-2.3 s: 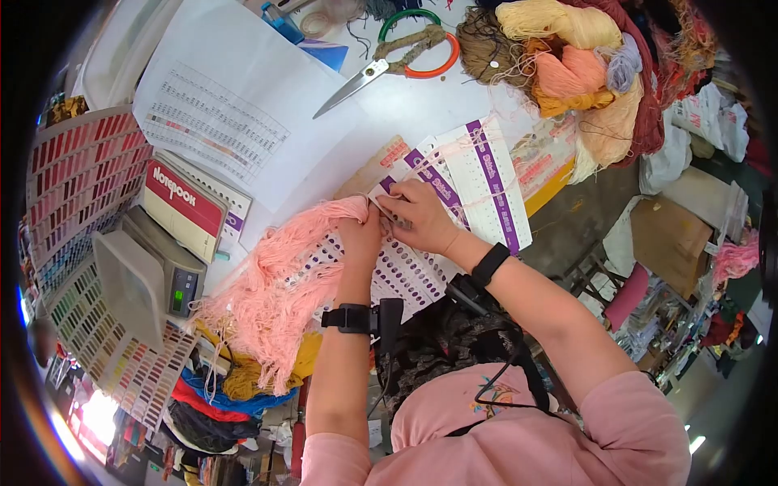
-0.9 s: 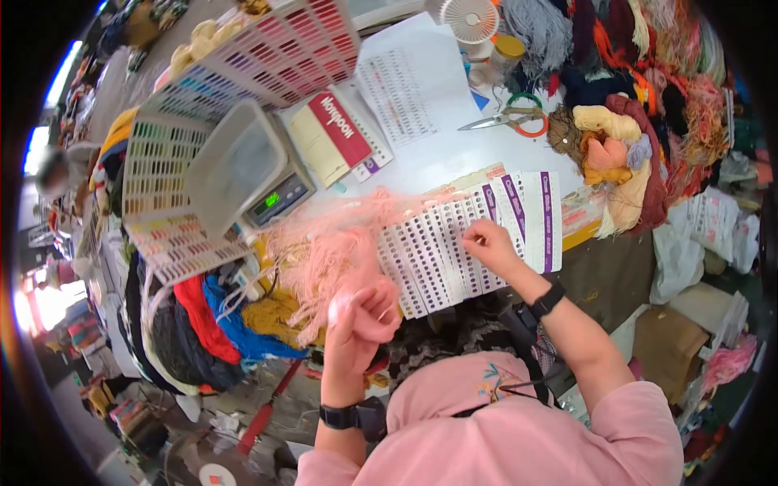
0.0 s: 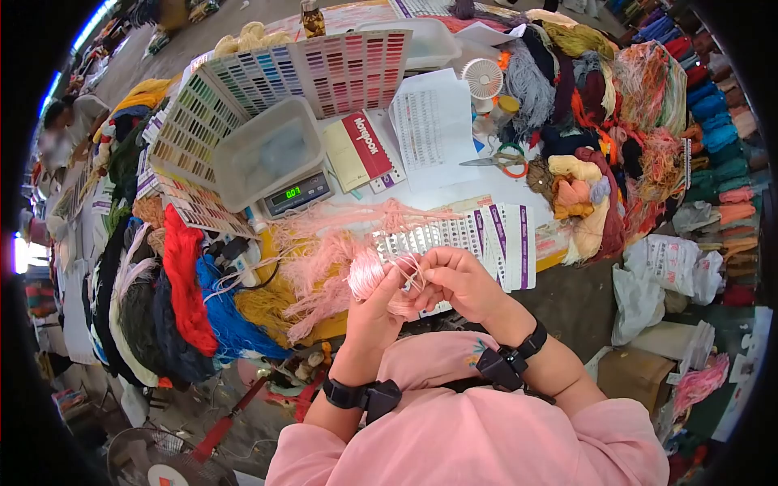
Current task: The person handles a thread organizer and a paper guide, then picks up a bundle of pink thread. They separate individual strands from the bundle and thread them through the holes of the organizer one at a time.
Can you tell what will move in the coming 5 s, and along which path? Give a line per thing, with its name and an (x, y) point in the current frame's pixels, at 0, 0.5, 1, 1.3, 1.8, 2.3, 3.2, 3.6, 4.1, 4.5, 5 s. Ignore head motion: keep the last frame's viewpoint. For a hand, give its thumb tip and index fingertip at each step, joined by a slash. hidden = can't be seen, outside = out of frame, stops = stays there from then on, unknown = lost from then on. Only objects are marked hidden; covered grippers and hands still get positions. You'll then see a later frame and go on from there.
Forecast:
pink thread bundle: (350, 273) (361, 259) (342, 251) (420, 214) (434, 212) (427, 212) (425, 214) (380, 225) (382, 257) (372, 280) (387, 289)
white and purple thread organizer card: (435, 243) (435, 243) (435, 243) (468, 250) (469, 249) (468, 251) (466, 256) (437, 255) stops
pink thread strand: (411, 265) (451, 246) (609, 200) (558, 211) (551, 214) (546, 212) (527, 210) (427, 203) hidden hidden hidden
left hand: (392, 270)/(410, 259) (364, 251)/(366, 251) (372, 266)/(367, 256) (482, 216)/(481, 215) (487, 217)/(483, 216) (479, 220)/(474, 221) (480, 224)/(475, 226) (341, 197)/(340, 191) (370, 269)/(374, 261) (352, 286)/(361, 286) (370, 279)/(378, 280)
right hand: (427, 270)/(422, 277) (499, 233)/(492, 239) (580, 202)/(577, 200) (497, 220)/(503, 214) (501, 223)/(508, 216) (499, 218)/(506, 208) (488, 221)/(488, 210) (481, 221)/(484, 203) (671, 316)/(715, 320) unknown

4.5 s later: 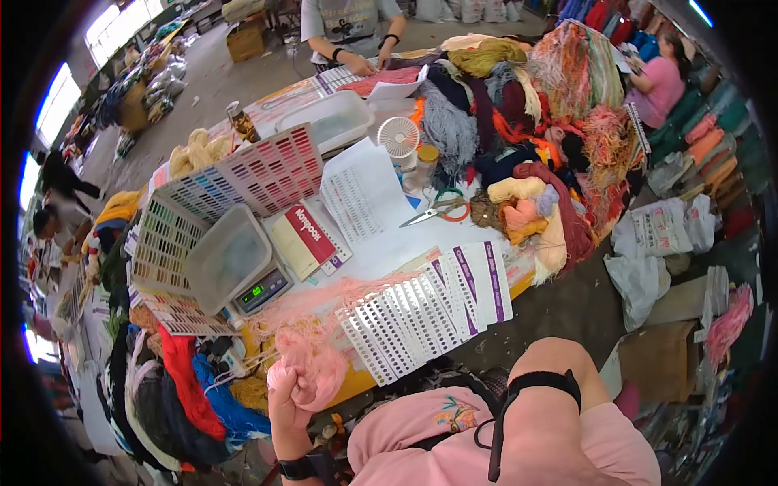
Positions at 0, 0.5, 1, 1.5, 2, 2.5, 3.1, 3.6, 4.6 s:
pink thread bundle: (306, 362) (311, 369) (308, 362) (303, 370) (297, 376) (288, 381) (285, 386) (284, 384) (278, 383)
pink thread strand: hidden hidden hidden (349, 365) (340, 361) (333, 364) (329, 371) (334, 370) (323, 369)
left hand: (291, 369)/(298, 368) (295, 363)/(302, 363) (313, 347)/(335, 335) (337, 363)/(354, 349) (325, 367)/(352, 354) (323, 373)/(336, 360) (318, 378)/(333, 365) (321, 376)/(332, 362) (313, 374)/(326, 366)

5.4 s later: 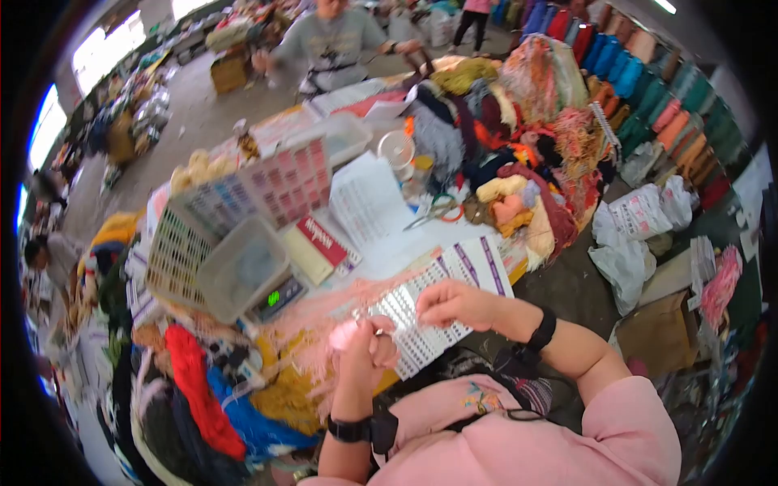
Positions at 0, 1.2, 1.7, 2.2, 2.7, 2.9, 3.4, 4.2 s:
pink thread bundle: (343, 341) hidden (387, 273) (391, 277) (393, 279) (405, 259) (389, 289) (398, 287)
white and purple thread organizer card: (413, 322) (413, 322) (413, 322) (440, 297) (442, 294) (441, 286) (435, 288) (445, 280)
pink thread strand: (404, 322) (549, 182) (504, 223) (499, 233) (490, 235) (485, 232) (406, 271) hidden
left hand: (363, 322)/(386, 328) (383, 309)/(371, 291) (436, 254)/(437, 257) (444, 260)/(442, 264) (440, 260)/(443, 263) (431, 247)/(435, 248) (364, 272)/(369, 275) (413, 269)/(421, 271)
right hand: (425, 319)/(423, 322) (511, 210)/(512, 211) (465, 247)/(465, 246) (460, 258)/(463, 246) (449, 264)/(446, 251) (448, 261)/(446, 250) (445, 265)/(443, 248) (437, 276)/(434, 280)

